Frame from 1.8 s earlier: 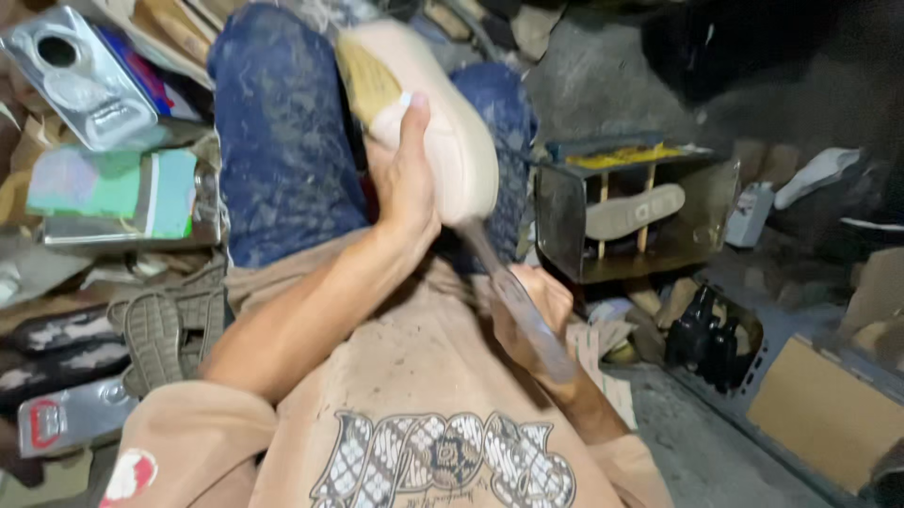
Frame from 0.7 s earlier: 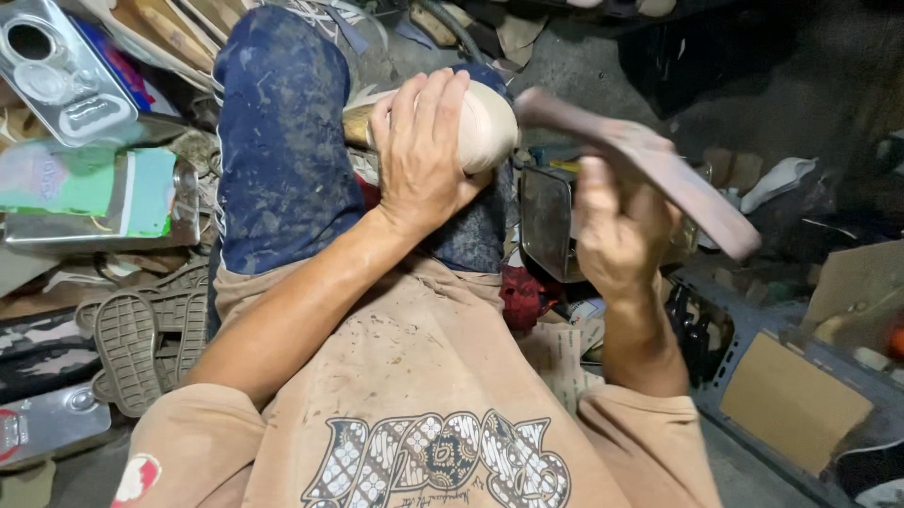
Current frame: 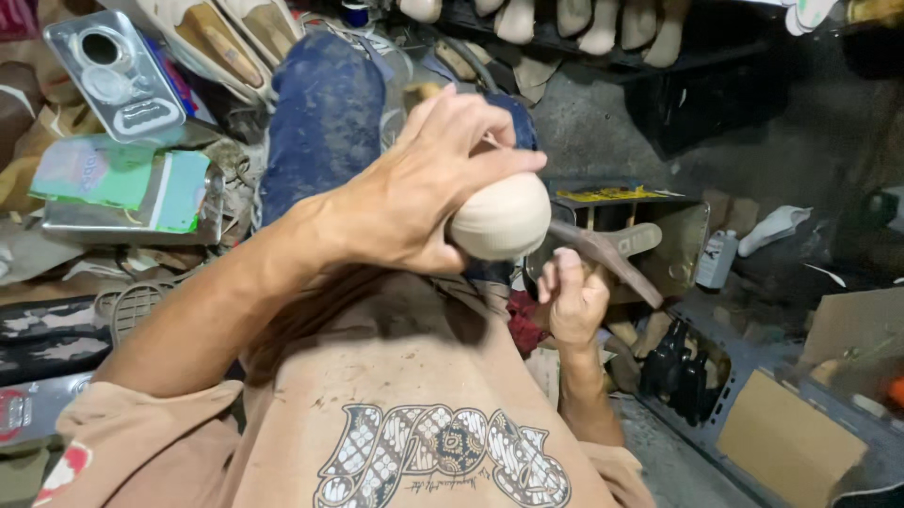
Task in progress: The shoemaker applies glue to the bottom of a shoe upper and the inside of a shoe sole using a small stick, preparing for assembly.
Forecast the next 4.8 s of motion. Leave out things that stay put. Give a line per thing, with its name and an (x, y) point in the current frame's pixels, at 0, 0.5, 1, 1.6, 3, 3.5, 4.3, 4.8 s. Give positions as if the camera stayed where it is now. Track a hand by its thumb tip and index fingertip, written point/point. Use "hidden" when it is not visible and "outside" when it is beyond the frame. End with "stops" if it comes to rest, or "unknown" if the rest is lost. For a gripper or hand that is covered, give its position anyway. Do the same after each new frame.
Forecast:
beige slip-on shoe on a wooden last: (492, 198) (441, 219) (408, 236) (406, 237) (396, 228) (393, 227) (392, 227) (395, 236)
cobbler's hammer with wooden handle: (596, 251) (511, 268) (501, 278) (476, 243) stops
left hand: (470, 253)/(533, 159) (448, 307)/(423, 206) (378, 307)/(404, 235) (296, 240)/(349, 181) (251, 242)/(315, 145) (220, 228)/(281, 132) (244, 222)/(295, 130) (266, 237)/(356, 173)
right hand: (564, 264)/(557, 275) (485, 284)/(485, 317) (505, 301)/(513, 271) (430, 345)/(404, 274) (405, 327)/(362, 260) (433, 303)/(402, 256) (413, 326)/(377, 254) (411, 316)/(361, 250)

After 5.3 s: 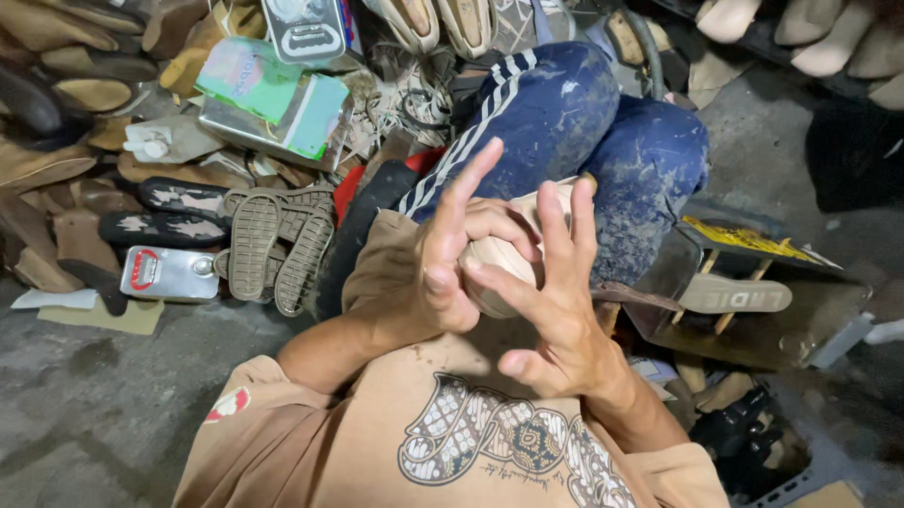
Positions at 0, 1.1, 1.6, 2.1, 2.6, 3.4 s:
beige slip-on shoe on a wooden last: (516, 247) (506, 236) (509, 231) (525, 222) (591, 197) (600, 224)
left hand: (431, 282)/(511, 186) (410, 228)/(464, 119) (376, 217)/(435, 108) (414, 215)/(474, 108) (464, 190)/(480, 134) (394, 105)/(392, 101)
right hand: (516, 369)/(484, 281) (509, 337)/(481, 257) (545, 317)/(533, 254) (669, 223)/(693, 134) (656, 223)/(682, 201) (683, 217)/(673, 208)

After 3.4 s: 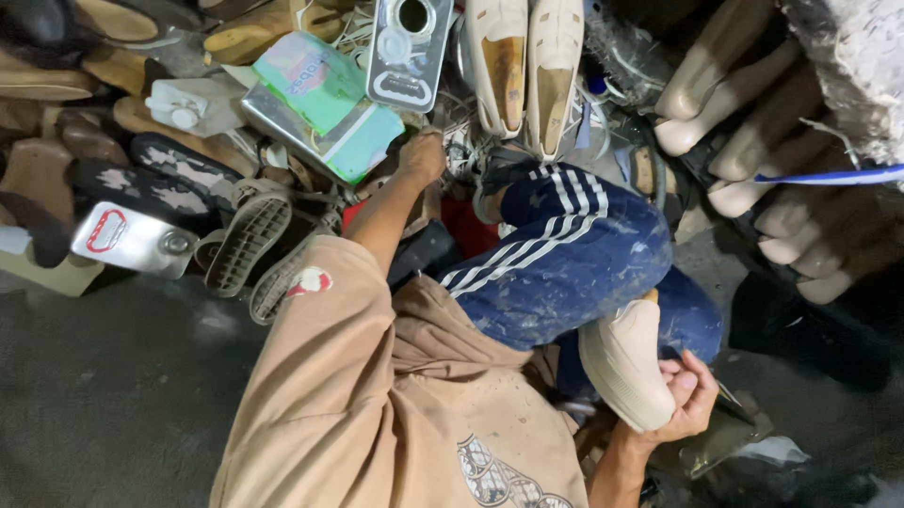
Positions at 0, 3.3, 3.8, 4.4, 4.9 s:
beige slip-on shoe on a wooden last: (626, 360) hidden (616, 324) (601, 318) (601, 318)
tan rubber strip: hidden (241, 66) outside (406, 329) outside
left hand: (448, 162)/(447, 157) (299, 28)/(293, 37) outside (415, 356)/(394, 262) outside

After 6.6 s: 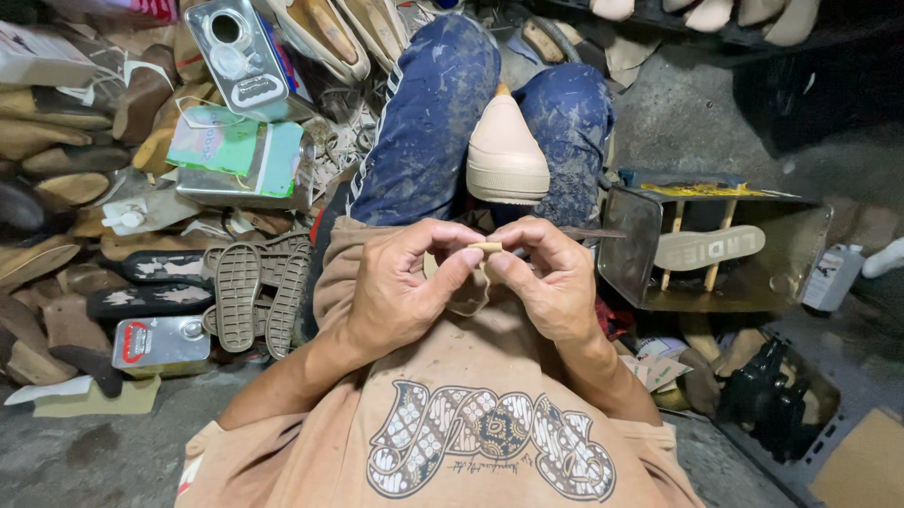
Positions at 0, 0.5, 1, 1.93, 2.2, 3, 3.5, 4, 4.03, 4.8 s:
beige slip-on shoe on a wooden last: (506, 148) (506, 148) (502, 153) (492, 220) (497, 220) (503, 219) (491, 211) (481, 211) (481, 212) (475, 206)
tan rubber strip: (480, 262) (499, 238) (636, 231) (502, 203) (494, 195) (526, 190) (525, 170) (528, 159) (527, 160) (517, 141)
left hand: (483, 257)/(484, 246) (492, 250)/(501, 248) (472, 144)/(498, 115) (424, 150)/(482, 122) (426, 156)/(485, 122) (433, 154)/(483, 110) (411, 127)/(470, 98) (385, 115)/(479, 141) (384, 115)/(479, 143) (362, 103)/(452, 93)
right hand: (496, 261)/(500, 249) (497, 263)/(506, 248) (691, 201)/(693, 200) (506, 200)/(515, 203) (499, 199)/(505, 197) (513, 206)/(522, 202) (505, 195)/(511, 195) (506, 204)/(510, 204) (505, 205)/(509, 206) (493, 201)/(499, 201)

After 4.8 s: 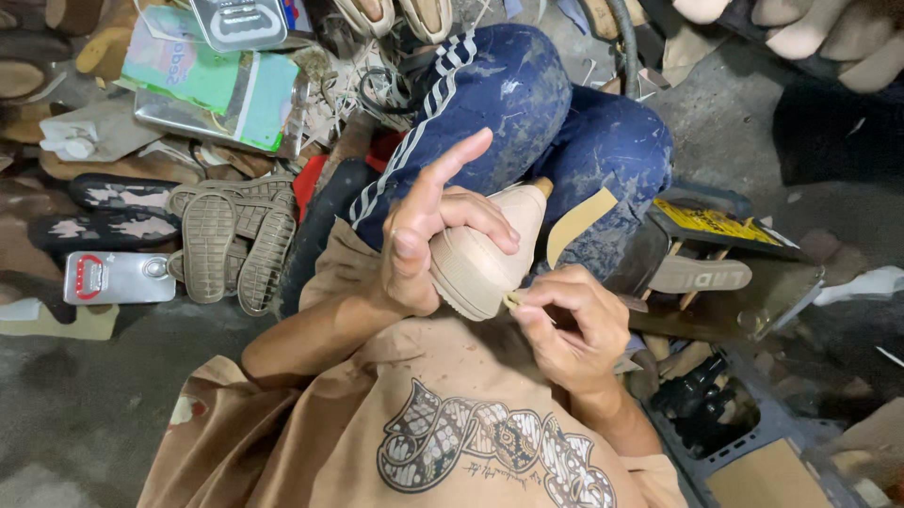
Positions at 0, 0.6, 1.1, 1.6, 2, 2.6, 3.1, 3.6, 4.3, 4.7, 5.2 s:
beige slip-on shoe on a wooden last: (490, 251) (488, 245) (477, 251) (479, 236) (468, 244) (445, 217) (445, 215) (417, 232) (439, 217) (432, 229) (425, 227)
tan rubber strip: (562, 237) (564, 217) (525, 200) (555, 208) (544, 212) (571, 182) (541, 209) (547, 197) (543, 206) (469, 160) (528, 213)
left hand: (404, 247)/(504, 176) (402, 234)/(485, 145) (386, 229)/(470, 128) (385, 224)/(471, 125) (372, 228)/(462, 128) (289, 117)/(399, 63) (316, 119)/(423, 73) (334, 143)/(436, 93) (319, 136)/(420, 86) (314, 147)/(422, 93) (323, 159)/(422, 97)
right hand: (523, 312)/(527, 303) (503, 288)/(510, 282) (533, 215)/(540, 211) (486, 269)/(495, 266) (548, 259)/(552, 264) (599, 189)/(606, 192) (455, 255)/(462, 248) (409, 183)/(421, 191) (439, 243)/(451, 244) (463, 169)/(471, 177) (411, 235)/(424, 234)

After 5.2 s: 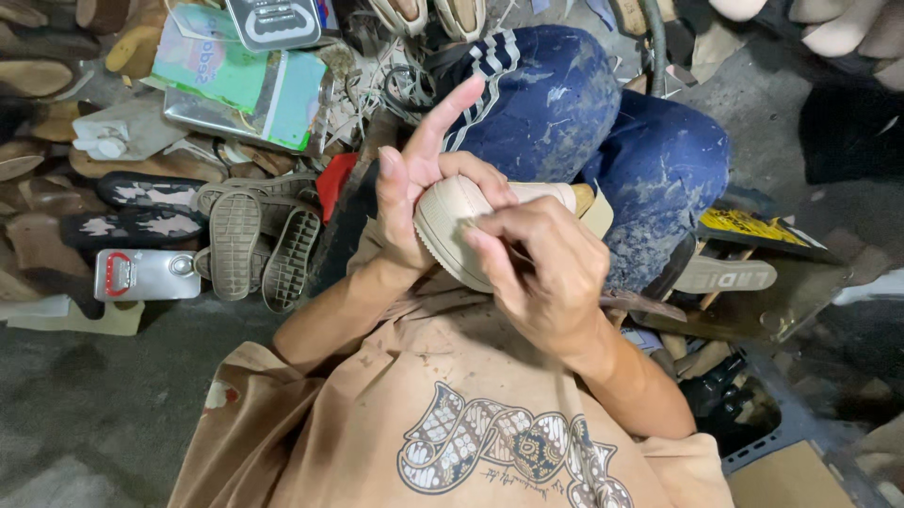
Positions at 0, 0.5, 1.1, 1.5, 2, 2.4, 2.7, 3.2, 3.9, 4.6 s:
beige slip-on shoe on a wooden last: (480, 226) (485, 413) (472, 269) (477, 310) (471, 287) (602, 372) (578, 365) (575, 372) (556, 349) (505, 337)
tan rubber strip: (596, 214) (724, 281) (715, 176) hidden hidden hidden hidden hidden hidden hidden
left hand: (387, 157)/(477, 92) (234, 407)/(388, 225) (394, 294)/(489, 163) (424, 385)/(457, 196) (393, 344)/(450, 188) (416, 412)/(566, 297) (464, 405)/(532, 314) (530, 438)/(603, 304) (505, 365)/(576, 327) (455, 333)/(558, 326)
right hand: (474, 235)/(485, 233) (807, 250)/(795, 248) (739, 149)/(742, 145) (735, 204)/(753, 180) (650, 364)/(659, 295) (734, 370)/(791, 251) (671, 393)/(702, 278) (747, 444)/(724, 268) (697, 339)/(685, 244) (713, 392)/(694, 349)

